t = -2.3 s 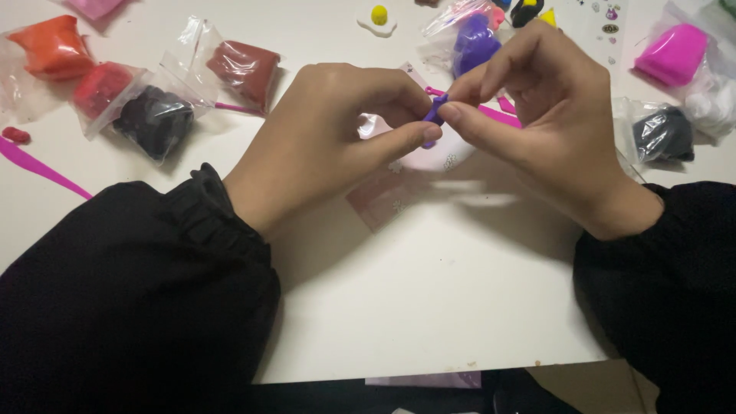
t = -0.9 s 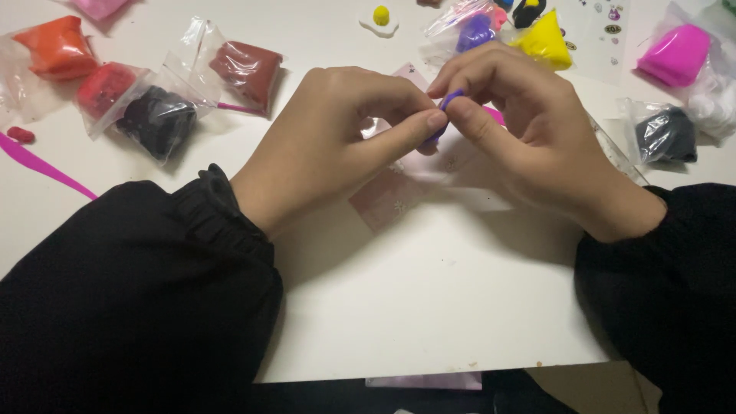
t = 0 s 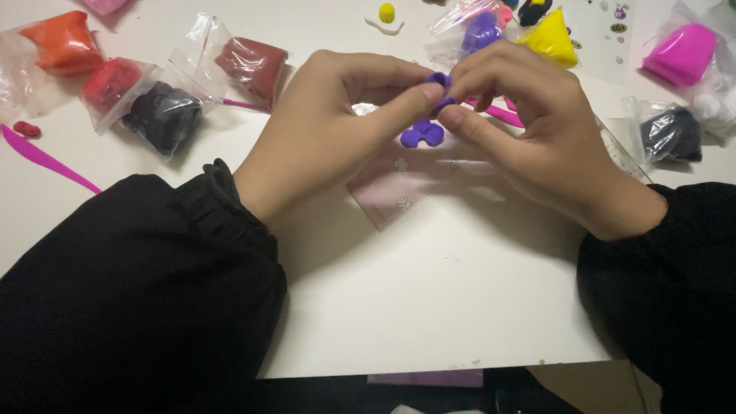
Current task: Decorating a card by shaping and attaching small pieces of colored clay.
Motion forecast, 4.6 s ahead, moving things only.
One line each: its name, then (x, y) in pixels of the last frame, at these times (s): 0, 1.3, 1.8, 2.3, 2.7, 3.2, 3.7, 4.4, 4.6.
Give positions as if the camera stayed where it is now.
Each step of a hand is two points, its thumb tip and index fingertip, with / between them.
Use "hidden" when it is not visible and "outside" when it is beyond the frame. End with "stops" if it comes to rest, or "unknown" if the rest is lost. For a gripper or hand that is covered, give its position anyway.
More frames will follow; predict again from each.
small purple clay piece: (442, 99) (446, 69) (445, 96) (459, 76) (462, 78) (467, 81) (471, 84) (481, 69) (465, 74)
purple clay scrap: (437, 80) (418, 37) (415, 60) (411, 82) (408, 99) (401, 79) (378, 61) (366, 94) (362, 91)
left hand: (440, 94)/(447, 92) (396, 85)/outside (430, 111)/(436, 99) (422, 98)/(424, 97) (434, 102)/(415, 106) (408, 84)/(423, 70) (373, 72)/(393, 60) (384, 88)/(362, 108) (378, 92)/(368, 96)
right hand: (441, 109)/(448, 106) (469, 95)/(443, 75) (449, 107)/(436, 109) (465, 81)/(461, 82) (467, 78)/(462, 78) (480, 67)/(473, 80) (478, 68)/(471, 77) (497, 56)/(482, 99) (473, 75)/(454, 82)

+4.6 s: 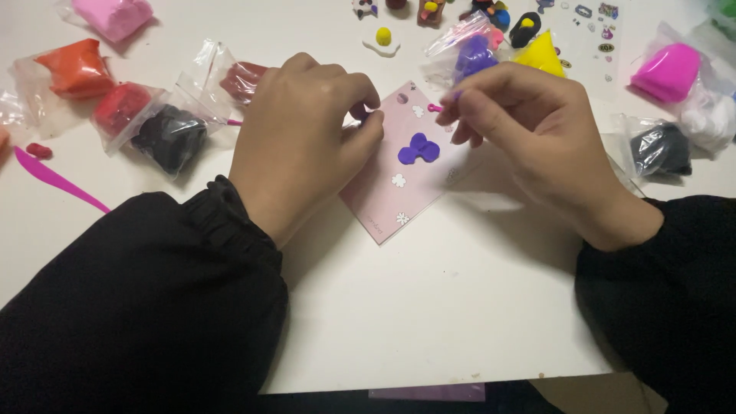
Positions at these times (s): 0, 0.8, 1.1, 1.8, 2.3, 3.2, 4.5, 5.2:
small purple clay piece: (457, 97) (438, 127) (443, 127) (469, 111) hidden hidden (453, 110) hidden
left hand: (375, 113)/(365, 116) (409, 110)/(418, 88) (437, 138)/(437, 109) (371, 123)/(371, 104) (362, 108)/(357, 112) (450, 144)/(461, 103) (424, 123)/(441, 93) (446, 137)/(462, 109)
right hand: (464, 97)/(447, 104) (447, 128)/(445, 130) (446, 135)/(440, 130) (446, 128)/(466, 122) (483, 77)/(433, 103) (506, 77)/(509, 134) (452, 114)/(440, 97) (447, 126)/(444, 144)

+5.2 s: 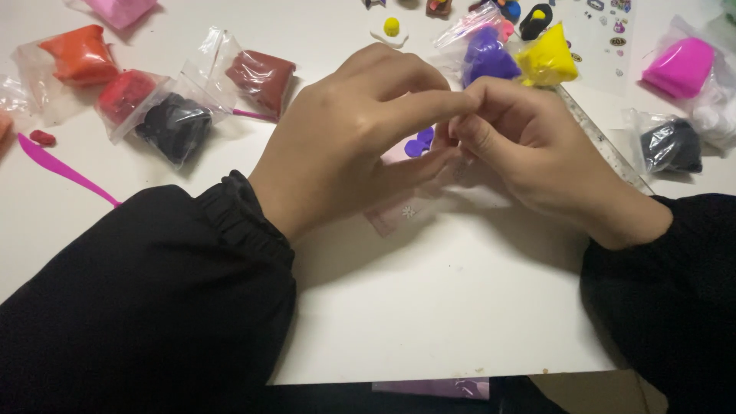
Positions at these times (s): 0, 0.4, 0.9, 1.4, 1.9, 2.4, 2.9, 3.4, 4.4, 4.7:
left hand: (454, 130)/(472, 101) (455, 114)/(454, 107) (456, 122)/(457, 95) (452, 118)/(475, 96) (459, 113)/(458, 106) (459, 115)/(450, 109) (465, 126)/(451, 113) (457, 127)/(454, 128) (444, 118)/(435, 131) (447, 122)/(436, 132)
right hand: (455, 118)/(451, 137) (454, 122)/(445, 127) (456, 116)/(442, 118) (456, 119)/(452, 133) (459, 118)/(446, 120) (459, 119)/(453, 116) (457, 117)/(461, 118) (463, 113)/(461, 102) (455, 120)/(457, 123) (456, 120)/(455, 129)

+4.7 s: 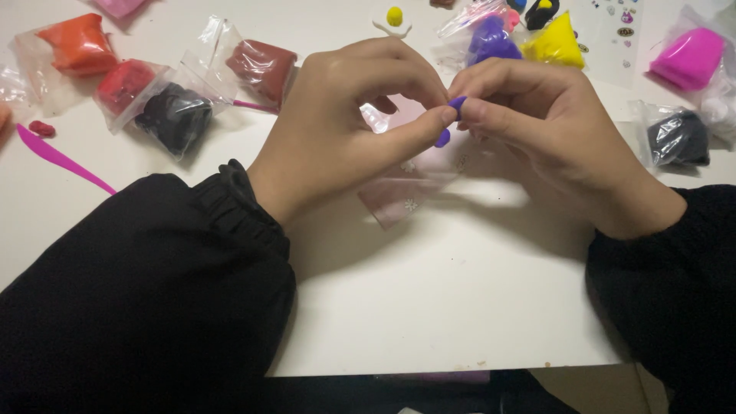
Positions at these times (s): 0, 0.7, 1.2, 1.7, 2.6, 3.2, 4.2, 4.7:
small purple clay piece: (457, 105) (454, 105) (455, 104) (455, 108) (447, 119) (445, 119) (450, 111) (452, 107)
left hand: (453, 111)/(442, 122) (449, 111)/(441, 123) (447, 108)/(438, 119) (448, 99)/(439, 120) (439, 120)/(410, 116) (431, 123)/(408, 125) (426, 107)/(394, 126) (343, 103)/(326, 114)
right hand: (462, 110)/(461, 119) (457, 107)/(456, 117) (466, 99)/(453, 115) (455, 115)/(453, 119) (447, 123)/(444, 132) (450, 122)/(446, 124) (459, 98)/(458, 122) (463, 93)/(459, 115)

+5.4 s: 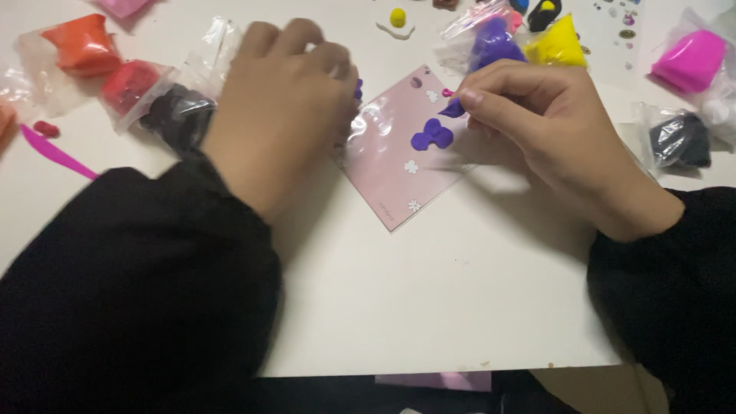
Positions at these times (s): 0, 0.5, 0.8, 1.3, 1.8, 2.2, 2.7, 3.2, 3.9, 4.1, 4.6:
left hand: (336, 97)/(333, 89) (378, 84)/(353, 90) (397, 103)/(352, 125) (404, 94)/(355, 120) (402, 127)/(367, 115) (434, 127)/(395, 112) (437, 126)/(405, 116) (444, 110)/(430, 100) (429, 100)/(424, 111) (438, 113)/(416, 118) (450, 136)/(451, 153)
right hand: (463, 95)/(457, 112) (468, 91)/(464, 113) (466, 94)/(460, 118) (461, 101)/(448, 118) (456, 107)/(447, 117) (462, 100)/(450, 115) (456, 108)/(447, 126) (455, 111)/(449, 134) (458, 107)/(443, 135) (466, 97)/(445, 123) (463, 111)/(460, 92)

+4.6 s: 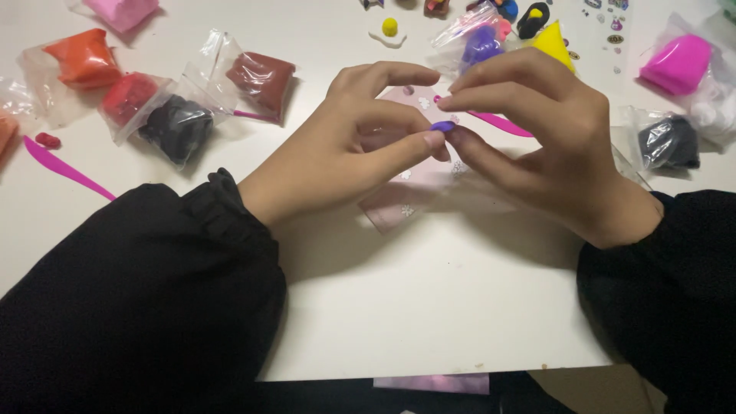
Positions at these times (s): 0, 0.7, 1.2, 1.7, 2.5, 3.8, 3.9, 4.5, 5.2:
small purple clay piece: (443, 127) (437, 130) (437, 127) (437, 132) (434, 130) stops
left hand: (438, 144)/(440, 160) (438, 152)/(420, 152) (428, 135)/(421, 147) (425, 130)/(423, 147) (420, 133)/(424, 153) (421, 147)/(408, 157) (421, 146)/(410, 158) (423, 148)/(409, 157) (413, 139)/(416, 117)
right hand: (451, 119)/(448, 101) (443, 129)/(440, 134) (441, 134)/(441, 141) (439, 135)/(442, 142) (435, 132)/(432, 130) (433, 139)/(431, 140) (434, 139)/(432, 141) (433, 139)/(433, 146) (437, 129)/(431, 124)

